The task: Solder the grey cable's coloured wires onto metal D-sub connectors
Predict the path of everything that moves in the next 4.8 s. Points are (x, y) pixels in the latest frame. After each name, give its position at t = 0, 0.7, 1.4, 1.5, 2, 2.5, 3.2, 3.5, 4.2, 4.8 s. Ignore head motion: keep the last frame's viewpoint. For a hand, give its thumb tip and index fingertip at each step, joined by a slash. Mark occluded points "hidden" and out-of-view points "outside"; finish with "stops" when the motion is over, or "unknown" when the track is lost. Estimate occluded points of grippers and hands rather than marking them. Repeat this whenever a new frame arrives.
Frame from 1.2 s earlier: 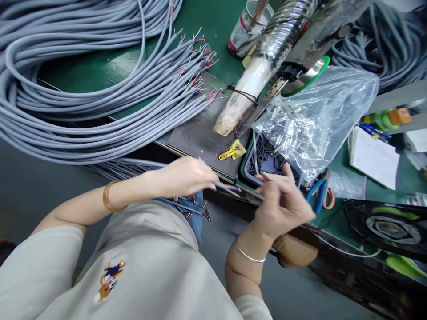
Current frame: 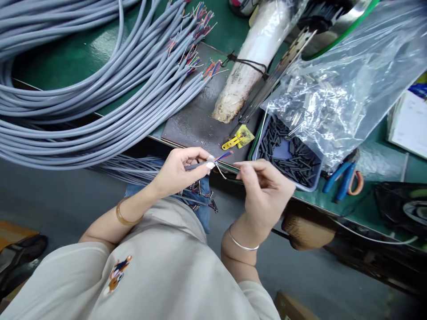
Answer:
grey cable with coloured wire ends: (204, 164) (213, 177) (207, 162) (207, 161) (208, 166) (208, 163) (210, 164) (209, 164) (206, 169) (209, 165)
left hand: (217, 167)/(215, 166) (219, 180)/(213, 184) (222, 166)/(210, 163) (224, 167)/(210, 161) (214, 167)/(213, 167) (218, 166)/(209, 162) (218, 169)/(212, 165) (216, 166)/(209, 164) (216, 169)/(214, 170) (220, 168)/(210, 165)
right hand: (242, 162)/(234, 167) (315, 179)/(285, 176) (218, 162)/(215, 164) (217, 162)/(215, 164) (221, 166)/(217, 167) (222, 161)/(220, 160) (225, 160)/(223, 161) (225, 162)/(222, 163) (220, 163)/(221, 166) (220, 162)/(220, 160)

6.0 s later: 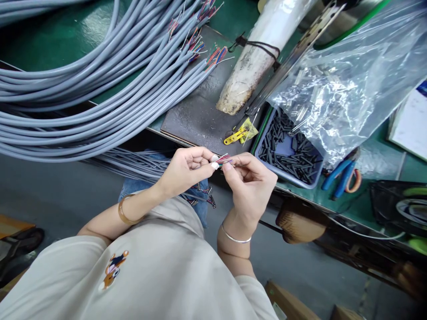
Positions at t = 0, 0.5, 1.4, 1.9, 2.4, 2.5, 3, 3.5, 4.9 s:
grey cable with coloured wire ends: (212, 163) (205, 165) (203, 166) (209, 159) (207, 156) (207, 157) (200, 153) (206, 160) (223, 220)
left hand: (226, 170)/(218, 167) (224, 168)/(216, 162) (219, 170)/(211, 168) (225, 159)/(212, 163) (225, 161)/(207, 160) (224, 162)/(207, 160) (217, 153)/(201, 155) (226, 169)/(208, 163) (238, 231)/(234, 238)
right hand: (223, 162)/(222, 165) (222, 161)/(222, 166) (223, 163)/(222, 159) (255, 158)/(243, 169) (216, 167)/(214, 173) (220, 164)/(217, 163) (222, 167)/(216, 168) (214, 164)/(214, 167) (316, 134)/(313, 136)

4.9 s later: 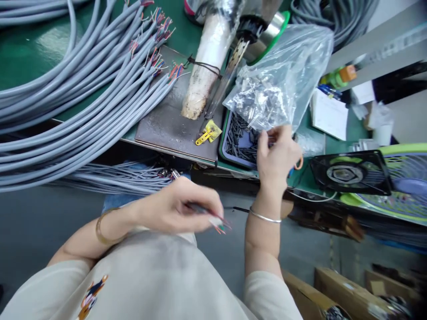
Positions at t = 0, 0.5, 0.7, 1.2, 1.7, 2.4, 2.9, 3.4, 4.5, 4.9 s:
grey cable with coloured wire ends: (202, 211) (155, 154) (158, 155) (175, 157) (184, 159) (182, 147) (182, 144) (183, 143) (181, 143) (186, 148)
metal D-sub connector: hidden hidden hidden (278, 141) (222, 159) (201, 142) (202, 139) (204, 140) (203, 135) (202, 142)
left hand: (214, 217)/(212, 223) (162, 152)/(153, 153) (167, 155)/(158, 155) (185, 157)/(176, 157) (200, 164)/(185, 162) (198, 146)/(189, 147) (198, 142)/(191, 144) (199, 142)/(191, 143) (197, 140)/(193, 144) (199, 150)/(191, 149)
right hand: (263, 129)/(262, 131) (253, 131)/(256, 132) (250, 132)/(252, 134) (276, 144)/(283, 150) (230, 155)/(236, 164) (205, 154)/(205, 156) (206, 150)/(206, 153) (206, 151)/(206, 151) (202, 149)/(205, 149) (206, 148)/(210, 152)

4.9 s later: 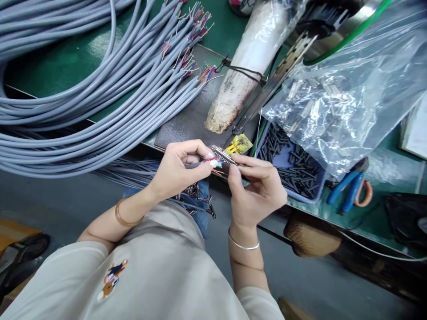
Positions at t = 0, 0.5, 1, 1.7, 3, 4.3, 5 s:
metal D-sub connector: (224, 156) (222, 156) (222, 150) (226, 161) (224, 155) (218, 152) (222, 147)
left hand: (219, 167)/(210, 164) (217, 165)/(207, 162) (216, 158)/(209, 159) (226, 169)/(208, 163) (219, 164)/(211, 154) (216, 160)/(206, 160) (217, 153)/(209, 157)
right hand: (229, 165)/(232, 170) (226, 165)/(229, 170) (222, 163)/(226, 166) (261, 182)/(265, 175) (224, 168)/(227, 173) (221, 168)/(222, 173) (222, 161)/(225, 164)

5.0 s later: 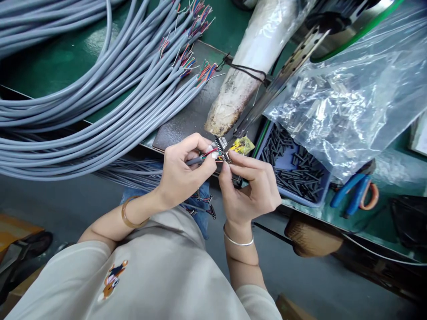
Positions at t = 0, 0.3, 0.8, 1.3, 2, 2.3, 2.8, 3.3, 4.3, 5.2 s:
grey cable with coloured wire ends: (198, 160) (197, 161) (200, 160) (198, 164) (189, 182) (192, 180) (195, 173) (196, 162) stops
metal D-sub connector: (222, 149) (222, 151) (224, 149) (222, 157) (217, 172) (220, 179) (218, 165) (221, 150) stops
left hand: (217, 156)/(208, 161) (217, 157)/(208, 162) (216, 157)/(211, 164) (214, 163)/(209, 163) (200, 186)/(209, 178) (209, 184)/(211, 184) (212, 176)/(206, 174) (214, 160)/(206, 163) (213, 160)/(205, 162) (210, 159)/(206, 162)
right hand: (222, 164)/(225, 168) (223, 166)/(225, 176) (223, 160)/(224, 167) (222, 169)/(225, 175) (213, 186)/(213, 185) (274, 198)/(265, 190) (224, 177)/(225, 179) (224, 167)/(226, 174) (221, 165)/(226, 174) (221, 162)/(224, 170)

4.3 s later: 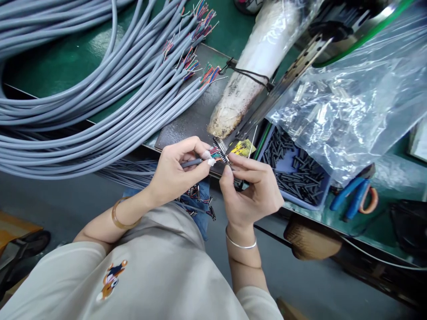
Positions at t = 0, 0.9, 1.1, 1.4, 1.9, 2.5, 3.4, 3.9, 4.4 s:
grey cable with coloured wire ends: (197, 161) (198, 162) (198, 160) (199, 160) (199, 162) (197, 186) (202, 190) (198, 178) (199, 176)
metal D-sub connector: (222, 150) (222, 151) (223, 150) (224, 149) (222, 154) (226, 186) (224, 187) (214, 175) (216, 171)
left hand: (215, 162)/(207, 164) (212, 161)/(208, 163) (213, 159)/(208, 163) (215, 160)/(210, 163) (213, 165)/(208, 165) (208, 195)/(208, 178) (208, 196)/(208, 201) (212, 181)/(199, 176) (215, 180)/(198, 174)
right hand: (223, 166)/(227, 176) (223, 164)/(226, 172) (222, 162)/(226, 169) (223, 162)/(227, 166) (227, 167)/(230, 172) (238, 192)/(243, 199) (230, 178)/(234, 184) (241, 191)/(247, 191) (253, 195)/(268, 190)

